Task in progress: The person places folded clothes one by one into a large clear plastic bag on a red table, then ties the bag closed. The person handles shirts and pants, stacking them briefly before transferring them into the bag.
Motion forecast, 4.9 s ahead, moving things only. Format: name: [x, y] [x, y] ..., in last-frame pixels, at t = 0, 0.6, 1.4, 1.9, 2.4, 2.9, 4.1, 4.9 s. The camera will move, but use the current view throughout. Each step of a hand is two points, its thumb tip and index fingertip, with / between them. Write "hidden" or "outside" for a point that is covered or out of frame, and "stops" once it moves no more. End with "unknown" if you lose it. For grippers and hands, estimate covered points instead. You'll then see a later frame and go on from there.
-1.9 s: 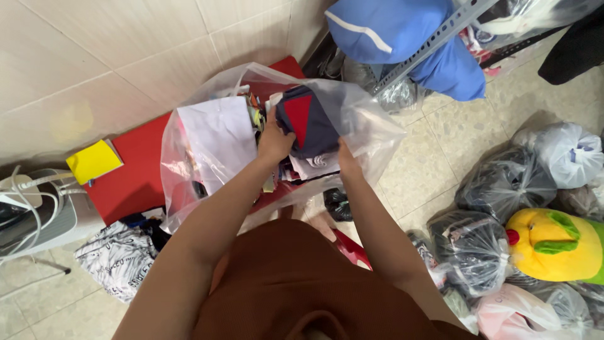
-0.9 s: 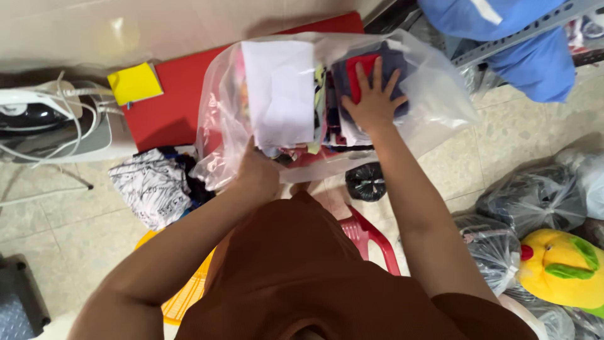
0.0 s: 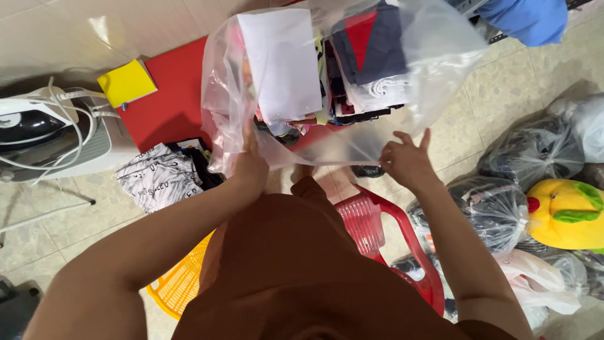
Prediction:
large clear plastic bag: [330, 85] [264, 118] [264, 118] [264, 118] [264, 118] [264, 118] [302, 64] [304, 99]
small tied black plastic bag: [366, 161] [366, 161] [366, 161] [366, 161] [355, 179] [345, 186] [318, 175] [319, 171]
left hand: [251, 174]/[248, 162] [264, 176]/[258, 168] [330, 237]/[352, 213] [338, 196]/[347, 177] [338, 201]/[343, 182] [331, 209]/[325, 198] [291, 197]/[306, 199] [292, 203]/[298, 212]
right hand: [383, 166]/[384, 164] [380, 167]/[376, 156] [376, 186]/[402, 175] [346, 192]/[363, 183] [340, 201]/[349, 199] [333, 203]/[337, 203] [379, 175]/[380, 167] [332, 167]/[336, 159]

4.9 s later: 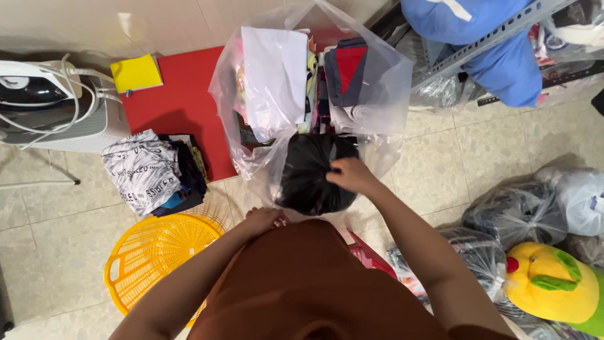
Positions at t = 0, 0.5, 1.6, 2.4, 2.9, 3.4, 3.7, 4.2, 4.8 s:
large clear plastic bag: [310, 109] [311, 112] [306, 88] [311, 80] [290, 56] [284, 62] [288, 80] stops
small tied black plastic bag: [316, 174] [311, 169] [336, 95] [336, 95] [336, 95] [336, 95] [336, 95] [336, 95] [293, 152]
left hand: [279, 212]/[284, 224] [285, 206]/[294, 217] [260, 111]/[226, 96] [210, 67]/[217, 39] [153, 12]/outside [187, 54]/[172, 29] [191, 106]/[187, 102] [212, 120]/[207, 114] [217, 122]/[217, 121]
right hand: [328, 177]/[334, 171] [319, 146]/[325, 144] [411, 92]/[401, 95] [462, 34]/[451, 45] outside outside [408, 39]/[405, 32] [402, 55]/[407, 32] [297, 152]/[292, 132]

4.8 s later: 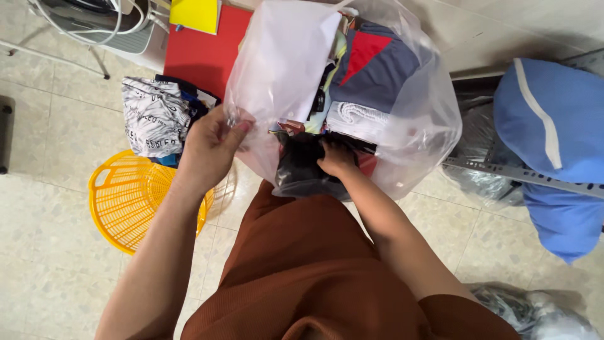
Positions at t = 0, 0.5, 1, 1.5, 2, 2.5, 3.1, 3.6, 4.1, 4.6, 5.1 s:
large clear plastic bag: [340, 99] [330, 93] [323, 108] [322, 133] [320, 125] [326, 112] [349, 119] [343, 116] [342, 106] [334, 98] [317, 95]
small tied black plastic bag: [313, 164] [318, 161] [318, 162] [318, 167] [325, 170] [325, 156] stops
left hand: [249, 125]/[250, 122] [238, 118]/[246, 114] [264, 141]/[271, 142] [249, 121]/[257, 126] [242, 107]/[251, 113] [222, 94]/[233, 97] [210, 78]/[222, 72] [213, 78]/[218, 80] outside [218, 40]/[218, 20] [205, 64]/[201, 43]
right hand: [319, 162]/[324, 139] [319, 177]/[329, 170] [319, 171]/[327, 168] [331, 163]/[338, 160] [325, 188]/[335, 198] [308, 177]/[317, 182] [457, 169]/[476, 164] [454, 147]/[481, 136] [535, 79]/[528, 83] [489, 120]/[490, 120] [329, 104]/[312, 72]

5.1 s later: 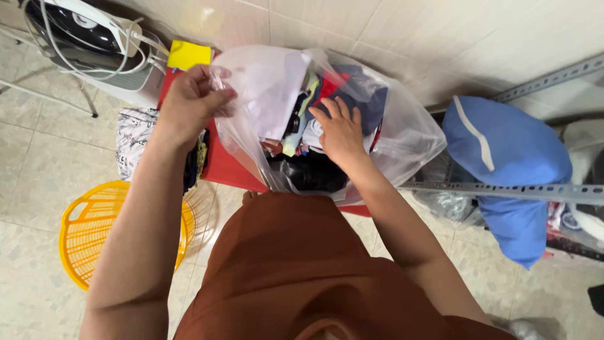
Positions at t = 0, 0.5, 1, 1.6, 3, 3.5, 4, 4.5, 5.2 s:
large clear plastic bag: [323, 123] [327, 120] [320, 123] [324, 124] [325, 120] [347, 129] stops
folded white garment with black lettering: [135, 140] [135, 140] [135, 140] [135, 140] [135, 140] [135, 140] [135, 140] [160, 155] [132, 142]
left hand: [231, 94]/[228, 78] [222, 105]/[212, 92] [216, 125]/[209, 113] [192, 95]/[188, 85] [265, 75]/[250, 47] [128, 191]/[119, 193] [185, 171]/[151, 148] [135, 157]/[116, 151] [141, 160]/[142, 141]
right hand: [324, 136]/[312, 108] [325, 143]/[324, 104] [304, 147]/[303, 142] [357, 197]/[359, 199] [370, 71]/[381, 42] [264, 173]/[254, 151] [215, 195]/[202, 183] [265, 199]/[256, 188] [189, 178]/[169, 138]

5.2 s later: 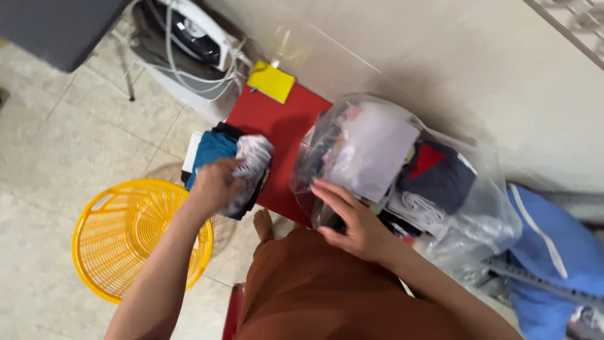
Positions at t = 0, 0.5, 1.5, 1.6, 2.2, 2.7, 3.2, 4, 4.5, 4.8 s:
large clear plastic bag: [401, 184] [401, 184] [401, 184] [401, 184] [401, 184] [401, 184] [409, 179] [413, 188] stops
folded white garment with black lettering: [247, 170] [396, 251] [437, 184] [437, 183] [428, 187] [440, 182] stops
folded teal garment: [211, 154] [211, 154] [211, 154] [211, 154] [211, 154] [211, 154] [211, 154] [211, 154] [227, 173] [223, 169]
left hand: [238, 182]/[241, 164] [376, 271]/[394, 239] [453, 155]/[446, 139] [448, 158]/[440, 130] [429, 227]/[434, 195] [406, 193]/[392, 169] [356, 177]/[349, 171] [257, 199]/[226, 171] [205, 181]/[190, 175] [203, 180]/[194, 176]
right hand: [323, 232]/[314, 189] [423, 280]/[425, 248] [497, 177]/[510, 175] [493, 176]/[524, 170] [437, 189]/[449, 172] [374, 166]/[394, 129] [371, 153]/[396, 127] [382, 221]/[377, 210] [378, 238]/[372, 226] [376, 241]/[370, 228]

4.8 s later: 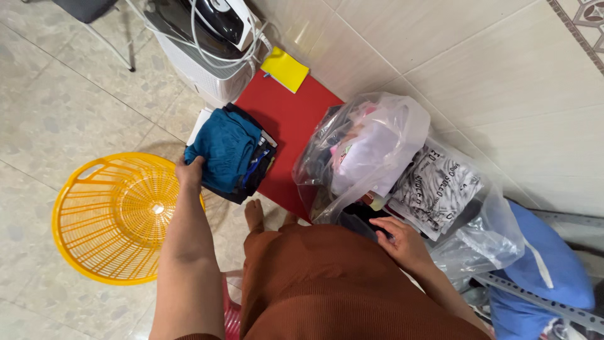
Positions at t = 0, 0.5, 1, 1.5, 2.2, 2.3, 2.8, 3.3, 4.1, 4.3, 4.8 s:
folded teal garment: [224, 148] [261, 136] [416, 236] [417, 181] [451, 191] [455, 189] stops
folded black and white garment: [198, 129] [198, 129] [198, 129] [198, 129] [198, 129] [198, 129] [198, 129] [225, 152] [266, 152] [339, 200] [429, 197]
left hand: [203, 156]/[193, 152] [262, 155]/[260, 148] [434, 247]/[441, 235] [425, 151]/[416, 146] [466, 183]/[446, 157] [464, 188]/[442, 154] [370, 208]/[373, 201] [245, 190]/[232, 161] [277, 152]/[277, 144] [369, 212]/[380, 193] [452, 192]/[466, 195]
right hand: [378, 234]/[372, 221] [388, 229]/[383, 211] [439, 251]/[436, 233] [455, 192]/[452, 185] [484, 195]/[501, 189] [481, 201]/[502, 192] [445, 214]/[448, 199] [369, 227]/[362, 218] [402, 237]/[399, 207] [425, 265]/[459, 195] [499, 207]/[494, 202]

